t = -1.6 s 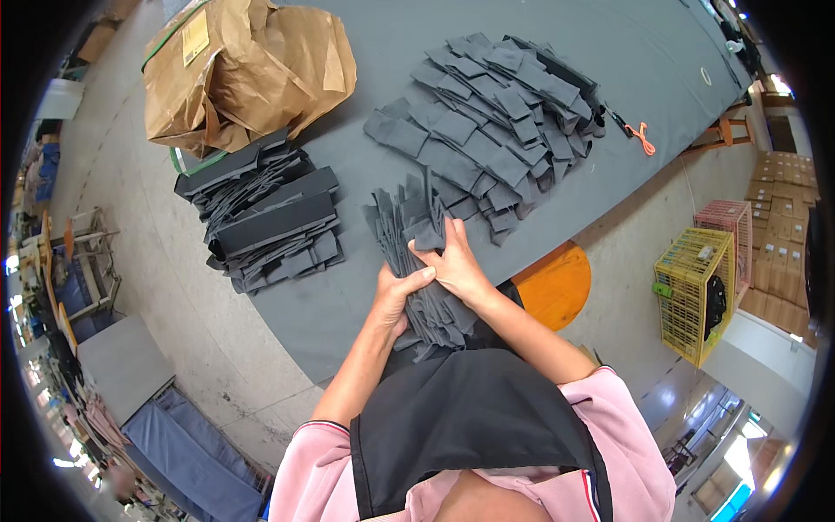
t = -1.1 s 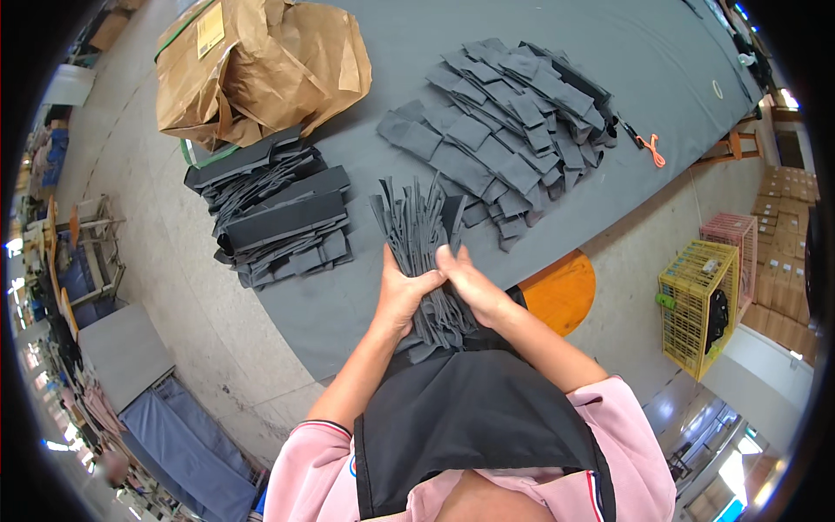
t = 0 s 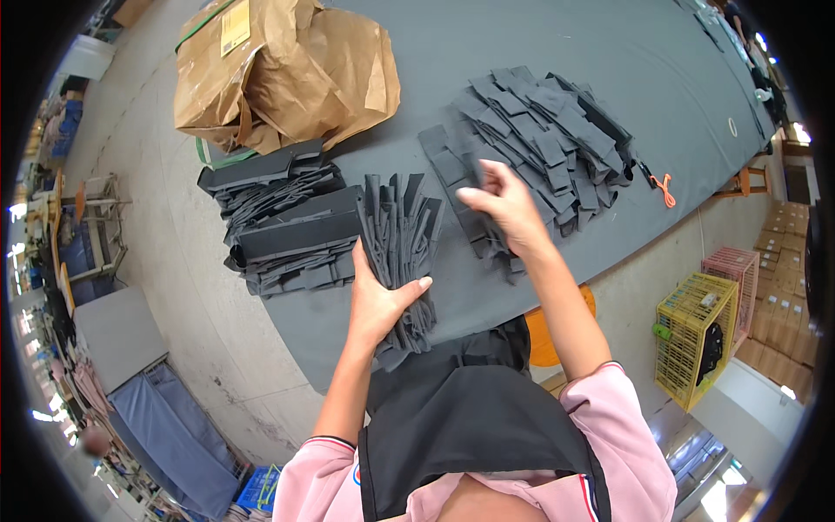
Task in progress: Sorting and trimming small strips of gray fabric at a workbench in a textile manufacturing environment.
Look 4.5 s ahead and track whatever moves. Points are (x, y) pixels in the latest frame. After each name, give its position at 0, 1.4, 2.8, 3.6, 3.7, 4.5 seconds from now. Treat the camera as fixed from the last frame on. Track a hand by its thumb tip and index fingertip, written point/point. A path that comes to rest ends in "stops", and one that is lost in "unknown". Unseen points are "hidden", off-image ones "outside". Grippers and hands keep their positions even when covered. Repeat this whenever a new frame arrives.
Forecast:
thick bundle of gray fabric strips: (401, 264) (407, 298) (318, 290) stops
left hand: (426, 281)/(375, 231) (421, 322)/(384, 253) (343, 327)/(327, 275) (462, 297)/(461, 255) (480, 266)/(462, 227) (461, 228)/(446, 202)
right hand: (463, 192)/(473, 166) (416, 327)/(414, 292) (395, 324)/(401, 330) (523, 315)/(530, 291) (523, 247)/(539, 219) (507, 242)/(494, 225)

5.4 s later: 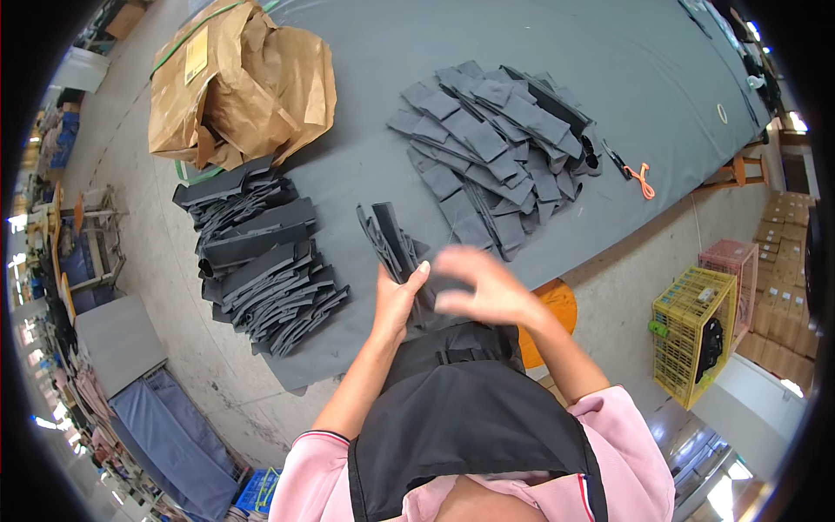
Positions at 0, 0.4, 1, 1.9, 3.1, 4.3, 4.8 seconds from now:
bundle of gray fabric strips: (397, 258) (418, 265) (404, 246) (400, 250) (394, 236) (370, 260) (373, 255)
left hand: (426, 262)/(413, 256) (433, 271)/(431, 270) (424, 250)/(418, 245) (406, 249)/(403, 244) (425, 258)/(409, 239) (401, 270)/(394, 254) (400, 270)/(394, 252)
right hand: (443, 308)/(442, 262) (483, 254)/(470, 197) (487, 172)/(515, 129) (449, 297)/(451, 280) (474, 219)/(493, 168) (437, 317)/(451, 255) (478, 229)/(499, 178)

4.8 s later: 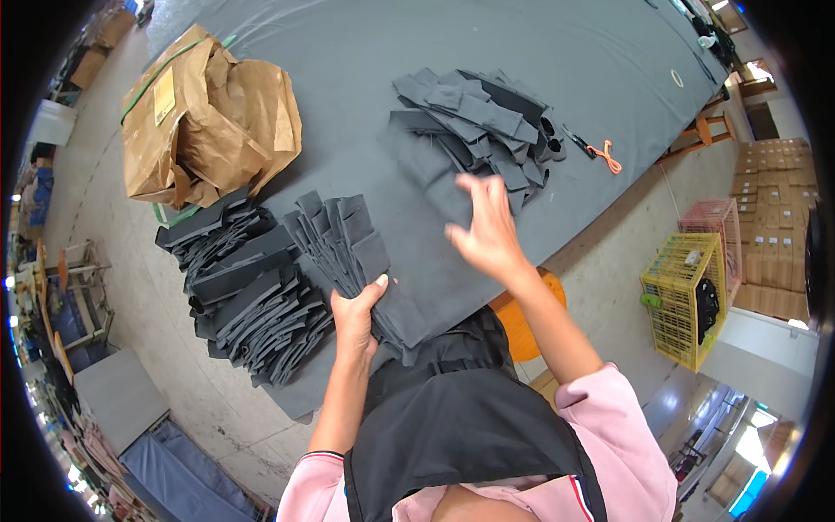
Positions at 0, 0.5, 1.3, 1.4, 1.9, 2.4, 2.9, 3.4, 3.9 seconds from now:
bundle of gray fabric strips: (355, 271) (353, 268) (349, 279) (369, 278) (365, 280) (361, 278) (364, 278) (375, 285) (346, 292)
small bunch of gray fabric strips: (441, 183) (439, 175) (436, 258) (436, 257) hidden hidden hidden hidden hidden
small bunch of gray fabric strips: hidden hidden (450, 207) (450, 207) (450, 207) (472, 128) (490, 77) (443, 256) hidden
left hand: (383, 281)/(374, 265) (385, 278)/(376, 262) (380, 286)/(357, 265) (391, 284)/(362, 266) (376, 291)/(378, 267) (373, 294)/(377, 266) (377, 294)/(375, 266) (384, 294)/(376, 274) (342, 321)/(304, 264)
right hand: (452, 231)/(464, 178) (440, 196)/(461, 154) (442, 284)/(456, 263) (428, 298)/(430, 264) (406, 325)/(403, 273) (488, 161)/(487, 110) (512, 119)/(526, 88) (453, 278)/(463, 265) (345, 343)/(356, 311)

